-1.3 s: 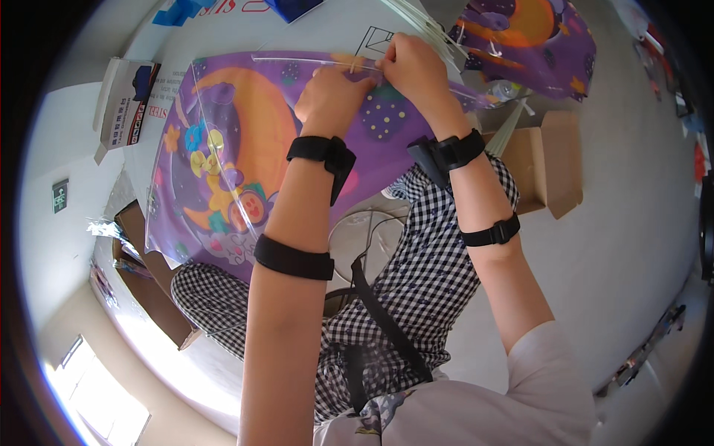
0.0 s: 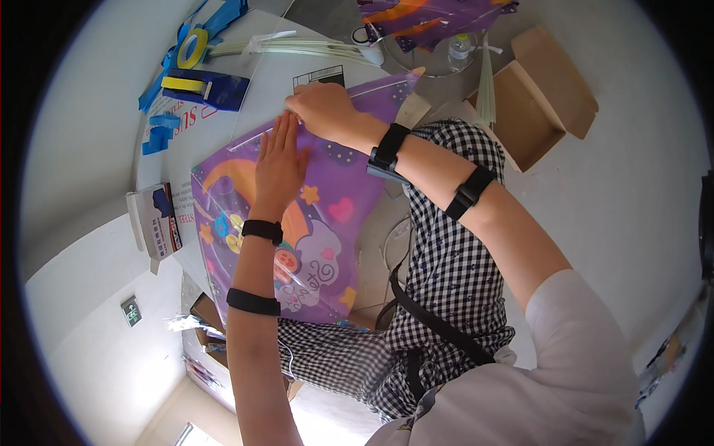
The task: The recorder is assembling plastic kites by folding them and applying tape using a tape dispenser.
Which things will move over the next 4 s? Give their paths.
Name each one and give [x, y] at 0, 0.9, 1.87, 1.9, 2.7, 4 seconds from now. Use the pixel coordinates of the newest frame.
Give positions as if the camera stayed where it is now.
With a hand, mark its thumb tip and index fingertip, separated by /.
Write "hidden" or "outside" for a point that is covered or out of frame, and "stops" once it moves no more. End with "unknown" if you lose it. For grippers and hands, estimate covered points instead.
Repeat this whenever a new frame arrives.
purple cartoon-printed kite: [284, 217] [272, 225] [269, 233] [269, 233] [271, 228] [288, 214]
left hand: [306, 147]/[293, 115] [250, 151]/[228, 141] [263, 285]/[244, 289] [261, 285]/[243, 290] [240, 298]/[238, 294] [247, 268]/[230, 273]
right hand: [299, 112]/[299, 111] [308, 105]/[304, 105] [347, 250]/[330, 233] [350, 246]/[333, 229] [374, 211]/[368, 200] [276, 272]/[253, 267]

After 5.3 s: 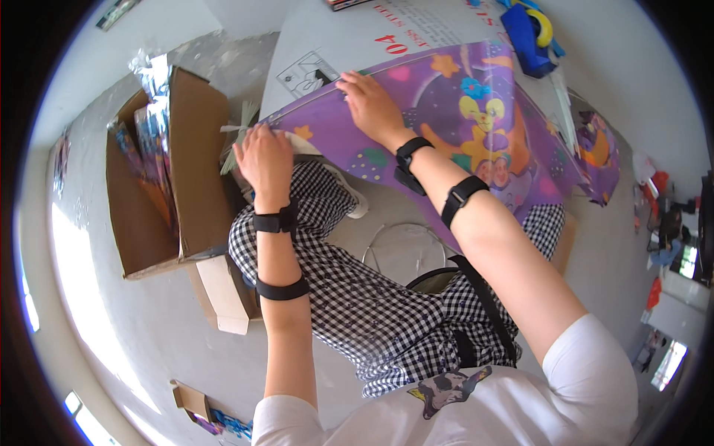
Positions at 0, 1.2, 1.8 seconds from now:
purple cartoon-printed kite: [477, 136] [447, 134] [463, 187]
left hand: [282, 131]/[268, 123] [246, 135]/[232, 137] [198, 421]/[187, 376]
right hand: [348, 96]/[341, 82] [501, 203]/[524, 180] [294, 269]/[296, 203]

